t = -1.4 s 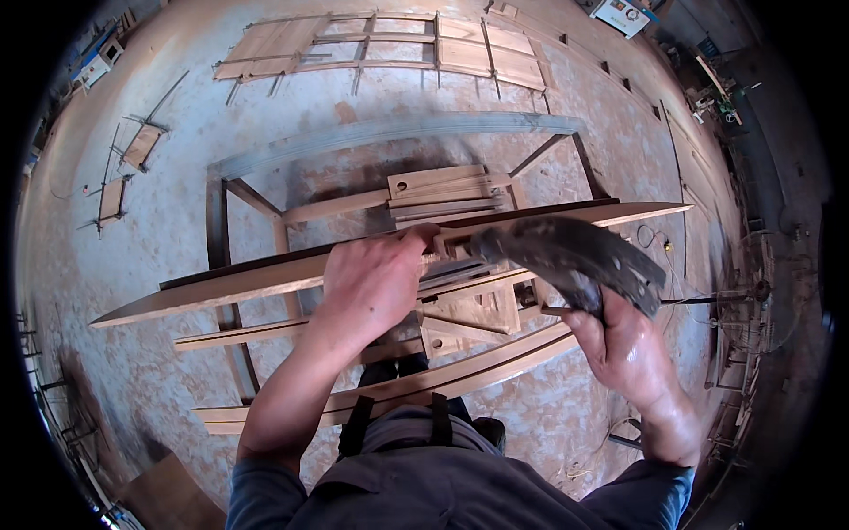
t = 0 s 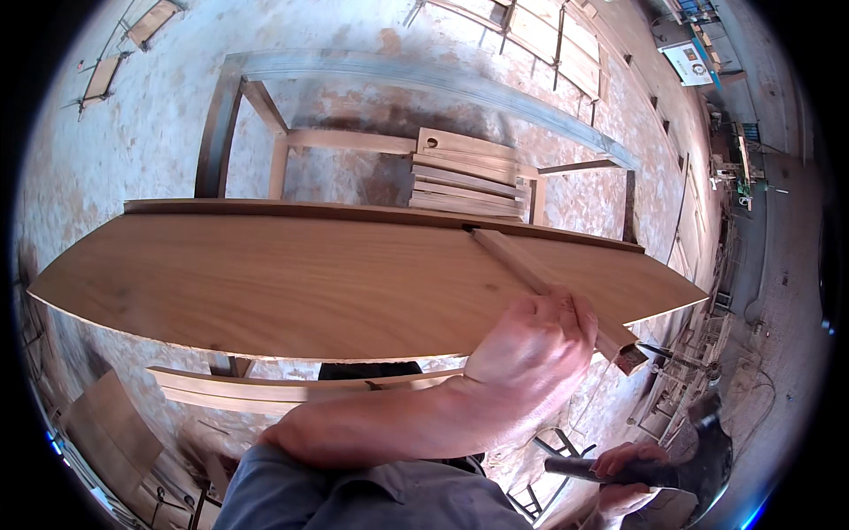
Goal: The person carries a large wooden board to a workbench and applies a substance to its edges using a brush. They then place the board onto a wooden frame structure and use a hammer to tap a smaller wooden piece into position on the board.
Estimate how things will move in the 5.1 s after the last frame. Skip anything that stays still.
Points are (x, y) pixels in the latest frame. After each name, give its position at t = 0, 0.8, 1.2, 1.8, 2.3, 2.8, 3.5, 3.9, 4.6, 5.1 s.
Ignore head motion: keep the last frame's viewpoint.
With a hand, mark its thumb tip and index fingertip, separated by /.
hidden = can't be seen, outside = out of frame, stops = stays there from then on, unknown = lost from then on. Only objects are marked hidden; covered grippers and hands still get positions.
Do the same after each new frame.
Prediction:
large wooden board with edge rail: (365, 281) (341, 275) (340, 274) (345, 267) (343, 258) (405, 240) (540, 242) (509, 226) (487, 166) (481, 68)
black claw hammer: (661, 470) (665, 415) (667, 411) (691, 412) (701, 393) (685, 398) (576, 365) (466, 286) (471, 191) (435, 116)
short wooden strip: (550, 291) (533, 254) (529, 250) (532, 240) (530, 229) (599, 246) (568, 189) (553, 210) (569, 156) (523, 14)
left hand: (555, 338)/(562, 301) (574, 323)/(567, 278) (572, 319)/(567, 275) (577, 301)/(568, 272) (578, 292)/(564, 279) (561, 288)/(548, 293) (517, 227)/(516, 185) (508, 255)/(506, 227) (524, 175)/(530, 159) (465, 34)/(477, 12)
right hand: (638, 490)/(629, 451) (660, 446)/(644, 416) (649, 435)/(636, 411) (693, 434)/(673, 407) (711, 412)/(687, 384) (681, 429)/(648, 404) (602, 333)/(592, 341) (515, 257)/(501, 256) (496, 173)/(490, 165) (486, 109)/(475, 106)

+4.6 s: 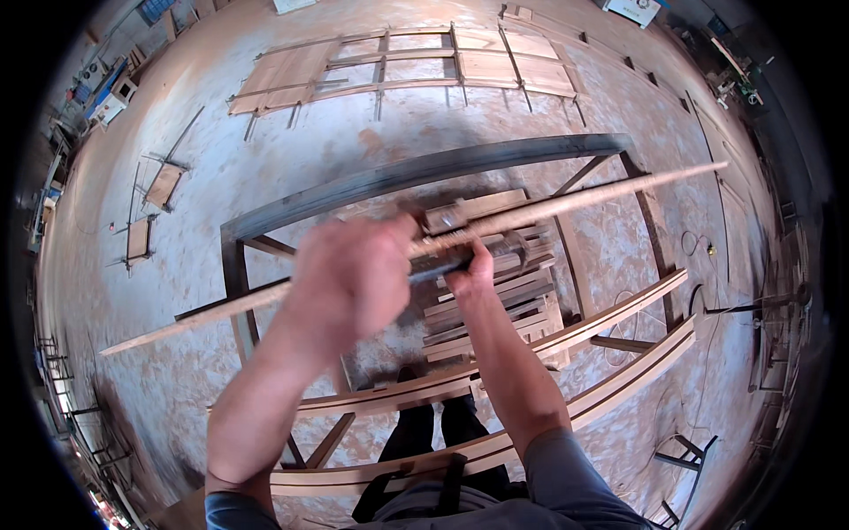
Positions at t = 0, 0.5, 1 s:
large wooden board with edge rail: (431, 245) (392, 157) (360, 142)
black claw hammer: (458, 262) (398, 209) (492, 223)
short wooden strip: (442, 219) (360, 108) (359, 66)
left hand: (399, 264)/(402, 246) (322, 164)/(329, 134) (329, 121)/(328, 104)
right hand: (474, 234)/(463, 231) (439, 180)/(428, 183) (489, 188)/(490, 195)

